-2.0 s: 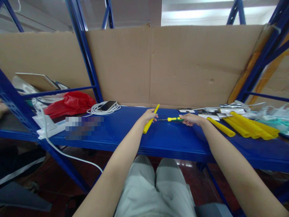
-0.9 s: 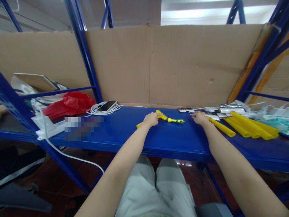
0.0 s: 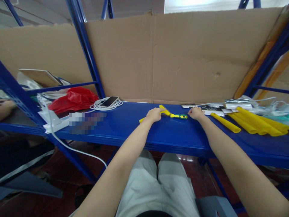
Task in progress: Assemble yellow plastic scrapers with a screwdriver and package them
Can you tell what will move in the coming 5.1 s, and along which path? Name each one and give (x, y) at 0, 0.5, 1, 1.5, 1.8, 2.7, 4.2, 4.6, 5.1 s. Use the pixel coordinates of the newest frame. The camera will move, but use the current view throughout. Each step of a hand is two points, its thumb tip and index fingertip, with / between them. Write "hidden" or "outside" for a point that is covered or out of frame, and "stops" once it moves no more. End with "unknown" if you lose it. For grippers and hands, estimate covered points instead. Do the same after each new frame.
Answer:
yellow plastic scraper: (154, 115) (154, 114) (154, 114) (154, 113) (155, 113) (155, 113) (160, 112) (159, 114) (159, 116)
left hand: (160, 115)/(165, 109) (160, 114)/(165, 109) (159, 114)/(165, 107) (160, 113)/(165, 107) (160, 113)/(164, 107) (159, 113)/(164, 108) (160, 115)/(168, 106) (162, 113)/(164, 101) (163, 115)/(161, 104)
right hand: (189, 114)/(187, 115) (183, 104)/(182, 106) (168, 108)/(168, 110) (168, 111)/(167, 112) (168, 110)/(168, 112) (167, 110)/(167, 112) (170, 106)/(170, 104) (190, 105)/(188, 104) (195, 114)/(194, 113)

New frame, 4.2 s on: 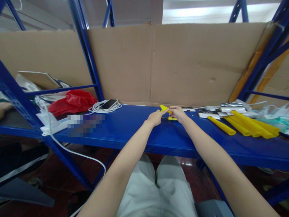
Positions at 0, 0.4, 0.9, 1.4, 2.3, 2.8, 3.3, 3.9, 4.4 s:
left hand: (159, 117)/(167, 109) (160, 116)/(162, 104) (162, 118)/(160, 107) (162, 118)/(160, 107) (163, 118)/(160, 107) (162, 118)/(160, 106) (167, 117)/(165, 105) stops
right hand: (168, 109)/(169, 107) (188, 109)/(186, 107) (192, 117)/(192, 116) (190, 116)/(191, 114) (179, 110)/(177, 110) (173, 109)/(173, 109) (165, 108)/(167, 107) (167, 107)/(169, 106) (167, 105)/(170, 106)

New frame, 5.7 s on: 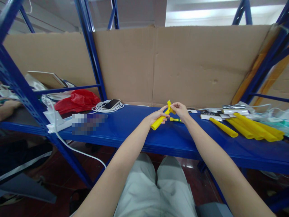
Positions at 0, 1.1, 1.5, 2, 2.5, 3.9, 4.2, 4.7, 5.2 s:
green and yellow screwdriver: (174, 119) (174, 119) (174, 120) (175, 113) (179, 103) stops
left hand: (169, 117)/(169, 105) (169, 116)/(168, 104) (163, 114)/(158, 106) (162, 114)/(157, 105) (163, 115)/(162, 107) stops

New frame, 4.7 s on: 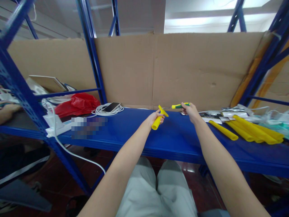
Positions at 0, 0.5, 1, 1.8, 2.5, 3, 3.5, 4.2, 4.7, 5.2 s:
right hand: (179, 102)/(183, 106) (180, 103)/(183, 107) (178, 106)/(179, 108) (181, 104)/(181, 109) (183, 103)/(181, 106) (184, 99)/(183, 104) (186, 98)/(185, 104) (183, 100)/(183, 103) (184, 99)/(185, 104) (182, 100)/(183, 104)

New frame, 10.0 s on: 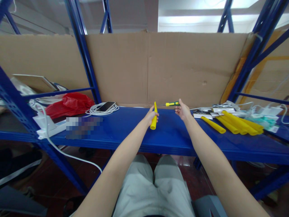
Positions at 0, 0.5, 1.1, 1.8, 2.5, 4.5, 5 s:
green and yellow screwdriver: (171, 104) (171, 104) (171, 105) (172, 105) (178, 106) (194, 119) (194, 119)
left hand: (158, 115)/(155, 106) (158, 115)/(154, 106) (158, 115)/(154, 105) (158, 115)/(155, 105) (153, 113)/(147, 104) (148, 109)/(152, 109) (148, 114)/(152, 114)
right hand: (179, 98)/(178, 103) (179, 100)/(177, 103) (179, 100)/(177, 105) (180, 101)/(177, 106) (186, 103)/(184, 106) (191, 112)/(193, 112) (175, 113)/(177, 111)

